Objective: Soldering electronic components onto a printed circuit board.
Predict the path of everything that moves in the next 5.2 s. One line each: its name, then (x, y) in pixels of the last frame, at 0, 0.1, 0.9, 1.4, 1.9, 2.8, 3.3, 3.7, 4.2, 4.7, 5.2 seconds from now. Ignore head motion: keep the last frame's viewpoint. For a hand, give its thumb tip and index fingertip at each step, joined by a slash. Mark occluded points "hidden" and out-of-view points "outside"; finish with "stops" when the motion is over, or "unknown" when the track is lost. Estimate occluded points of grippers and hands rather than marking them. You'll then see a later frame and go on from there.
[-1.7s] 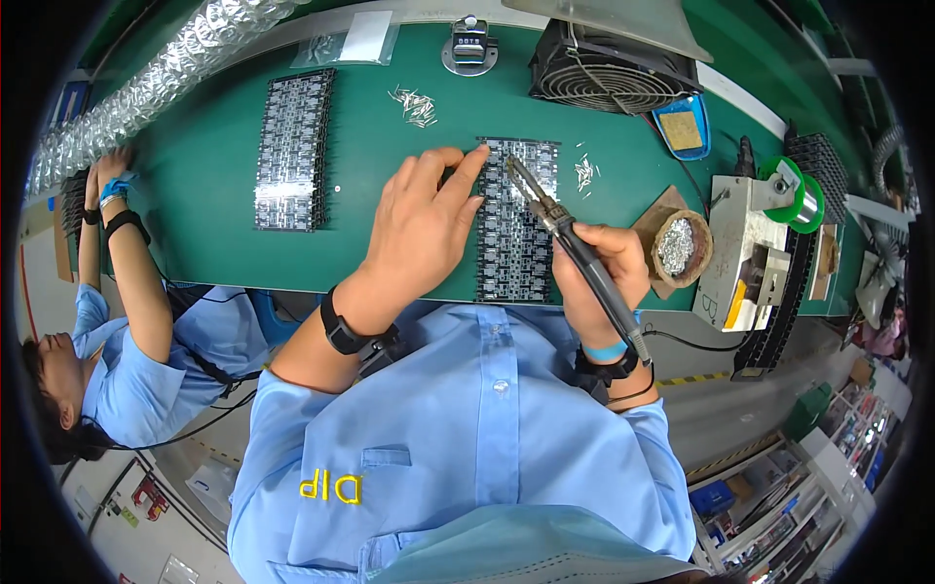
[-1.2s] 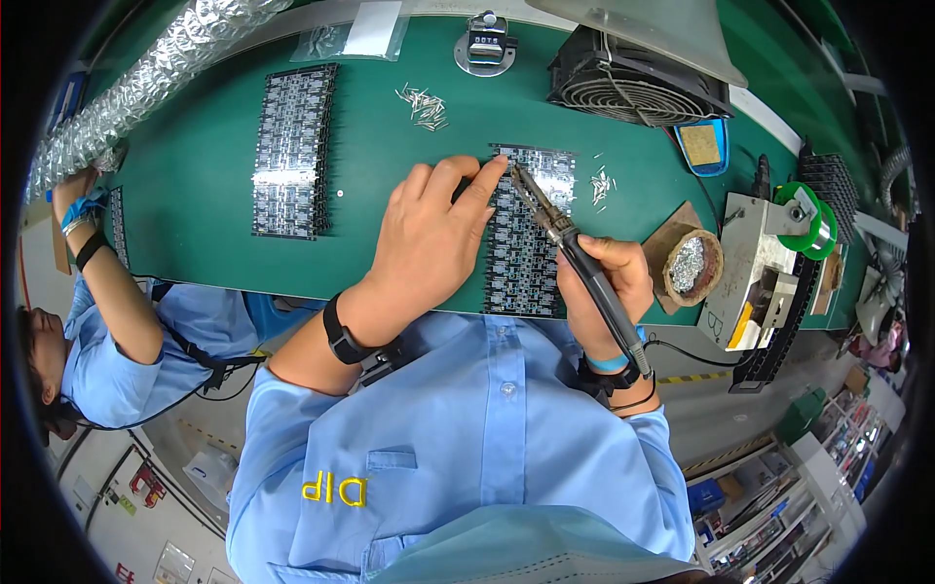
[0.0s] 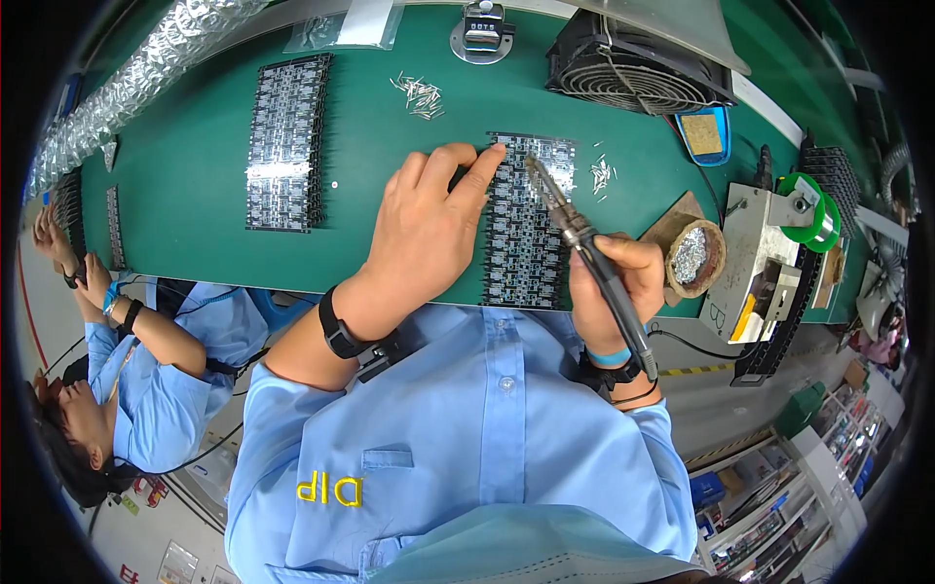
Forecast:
soldering iron with solder feed tube: (590, 254) (605, 259) (738, 327) (756, 217) (729, 295) (729, 281) (735, 265) (742, 256) (737, 264) stops
left hand: (475, 197)/(497, 151) (475, 197)/(498, 151) (472, 179)/(492, 129) (449, 237)/(459, 206) (476, 236)/(479, 201) (497, 242)/(499, 204) (502, 243)/(503, 207) unknown
right hand: (565, 254)/(596, 242) (579, 260)/(613, 250) (737, 320)/(749, 298) (759, 251)/(759, 212) (729, 282)/(754, 255) (733, 270)/(741, 239) (744, 266)/(740, 234) (749, 256)/(743, 230) (745, 261)/(740, 232) (742, 263)/(740, 233) (739, 267)/(743, 240)

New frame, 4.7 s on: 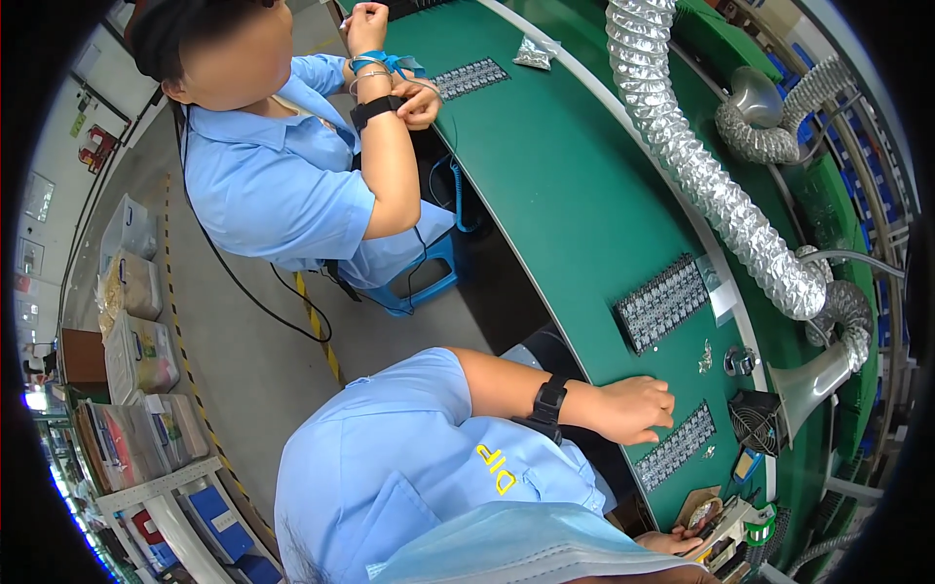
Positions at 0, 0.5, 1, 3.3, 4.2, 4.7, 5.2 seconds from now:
soldering iron with solder feed tube: (695, 537) (694, 536) (691, 532) (703, 534) (749, 561) (752, 559) (731, 546)
black circuit board panel: (676, 445) (676, 445) (676, 445) (686, 502) (753, 536) (753, 533) hidden
left hand: (648, 441)/(664, 428) (648, 439)/(664, 428) (648, 435)/(663, 424) (698, 507)/(711, 505) (646, 416)/(648, 418) (647, 416)/(648, 418) (653, 445)/(655, 443)
right hand: (701, 538)/(709, 524) (701, 538)/(710, 527) (700, 536)/(710, 525) (688, 537)/(702, 534) (740, 562)/(747, 555) (745, 557)/(759, 547) (740, 577)/(758, 571)

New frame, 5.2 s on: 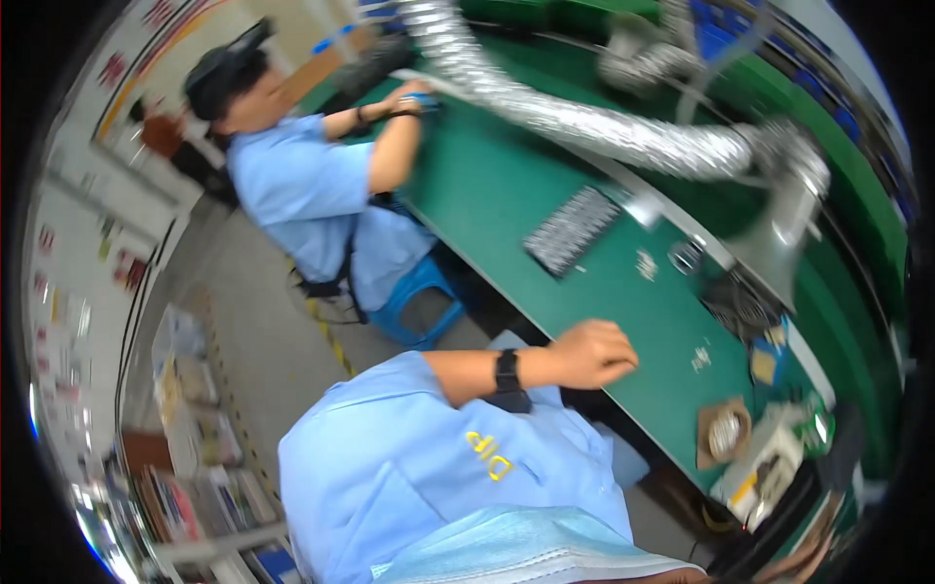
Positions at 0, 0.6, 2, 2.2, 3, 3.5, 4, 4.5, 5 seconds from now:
soldering iron with solder feed tube: (796, 464) (702, 433) (697, 431) (700, 416) (695, 414) (696, 411) (700, 411) (688, 410) (673, 409)
black circuit board panel: (573, 231) (573, 231) (573, 231) (573, 231) (570, 223) (569, 221) (626, 295) (630, 334) (630, 334)
left hand: (630, 366)/(632, 363) (626, 382)/(634, 374) (310, 378)/(315, 391) (373, 342)/(402, 337) (575, 249)/(557, 201) (572, 243)/(553, 197) (603, 322)/(606, 272) (602, 361)/(619, 321) (604, 360)/(626, 315)
right hand: (826, 499)/(847, 483) (693, 427)/(708, 406) (689, 425)/(704, 405) (682, 418)/(697, 400) (675, 415)/(690, 398) (675, 413)/(687, 396) (678, 410)/(687, 397) (667, 403)/(678, 392) (645, 406)/(662, 395)

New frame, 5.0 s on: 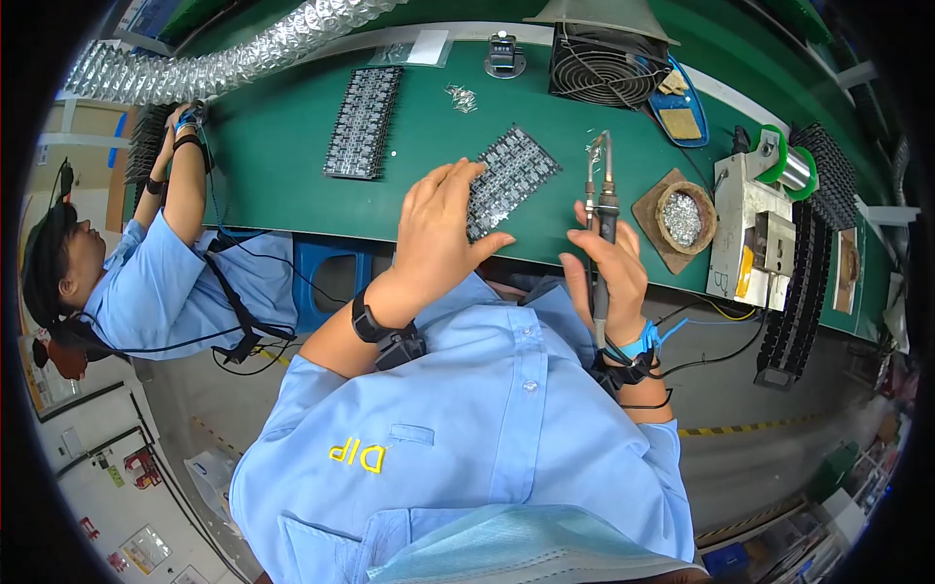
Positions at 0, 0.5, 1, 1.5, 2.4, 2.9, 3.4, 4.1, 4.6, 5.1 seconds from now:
soldering iron with solder feed tube: (603, 237) (562, 222) (580, 238) (608, 303) (576, 324) (575, 321) (576, 320) (698, 324) (656, 318) (581, 306)
left hand: (494, 227)/(480, 167) (441, 249)/(442, 200) (475, 263)/(477, 220) (491, 268)/(495, 236) (494, 269)/(508, 247) (497, 271)/(508, 249) (496, 270)/(507, 249) (497, 267)/(508, 249) (496, 266)/(508, 241) (494, 262)/(507, 237)
right hand: (569, 251)/(579, 229) (531, 256)/(539, 227) (543, 277)/(557, 241) (619, 370)/(611, 281) (563, 325)/(570, 302) (564, 322)/(568, 298) (565, 322)/(570, 296) (681, 314)/(696, 297) (643, 318)/(660, 302) (568, 306)/(573, 281)

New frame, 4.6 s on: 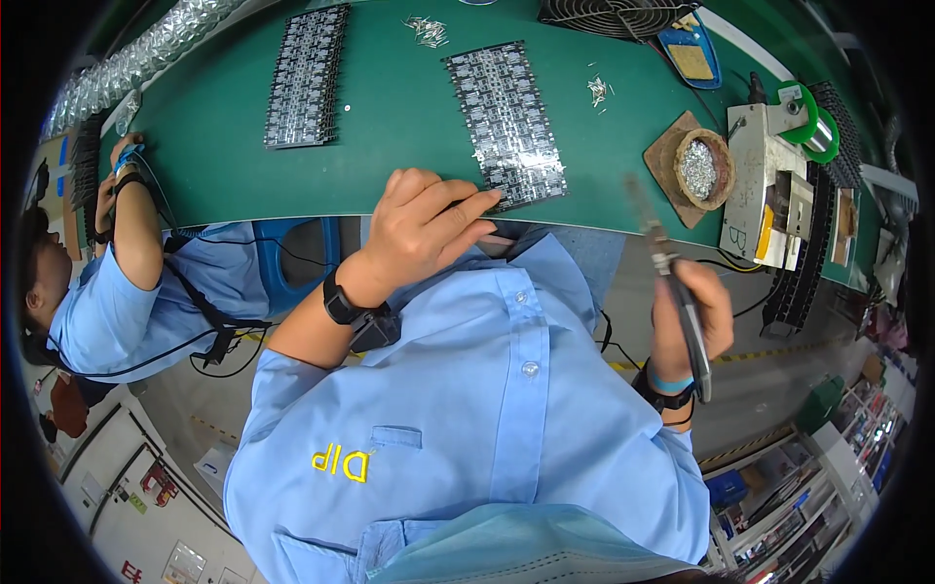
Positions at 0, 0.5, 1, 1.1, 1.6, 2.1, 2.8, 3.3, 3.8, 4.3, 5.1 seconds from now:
soldering iron with solder feed tube: (672, 280) (590, 271) (585, 266) (586, 264) (587, 266) (703, 275) (584, 250) (586, 249) (584, 250) (636, 254) (585, 236)
left hand: (483, 226)/(497, 198) (480, 221)/(494, 192) (480, 219)/(496, 189) (480, 218)/(496, 189) (481, 218)/(498, 188) (480, 216)/(495, 188) (479, 202)/(492, 175) (476, 203)/(492, 175) (476, 203)/(493, 176) (476, 202)/(491, 175) (473, 189)/(488, 162)
right hand: (657, 279)/(678, 264) (574, 269)/(582, 244) (572, 270)/(576, 245) (573, 269)/(579, 243) (580, 270)/(581, 245) (702, 265)/(717, 252) (573, 249)/(579, 225) (573, 247)/(578, 222) (572, 249)/(577, 221) (620, 253)/(637, 228) (568, 235)/(579, 211)

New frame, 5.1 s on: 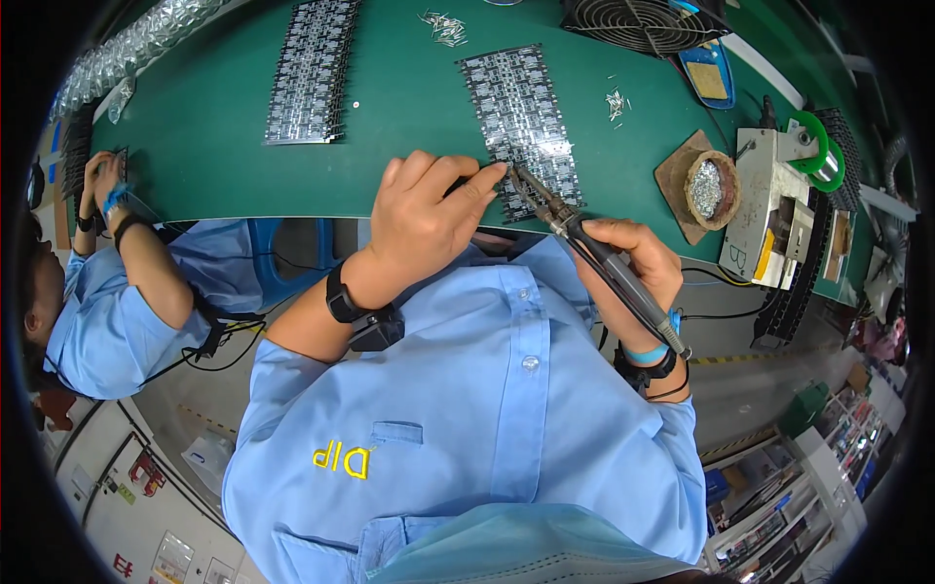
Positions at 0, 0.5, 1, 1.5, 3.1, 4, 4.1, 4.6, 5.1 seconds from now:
soldering iron with solder feed tube: (593, 250) (593, 250) (714, 289) (610, 271) (644, 256) (594, 237) stops
right hand: (576, 247)/(589, 225) (579, 245)/(590, 223) (694, 271)/(714, 267) (604, 263)/(618, 244) (627, 250)/(644, 231) (580, 236)/(592, 213) stops

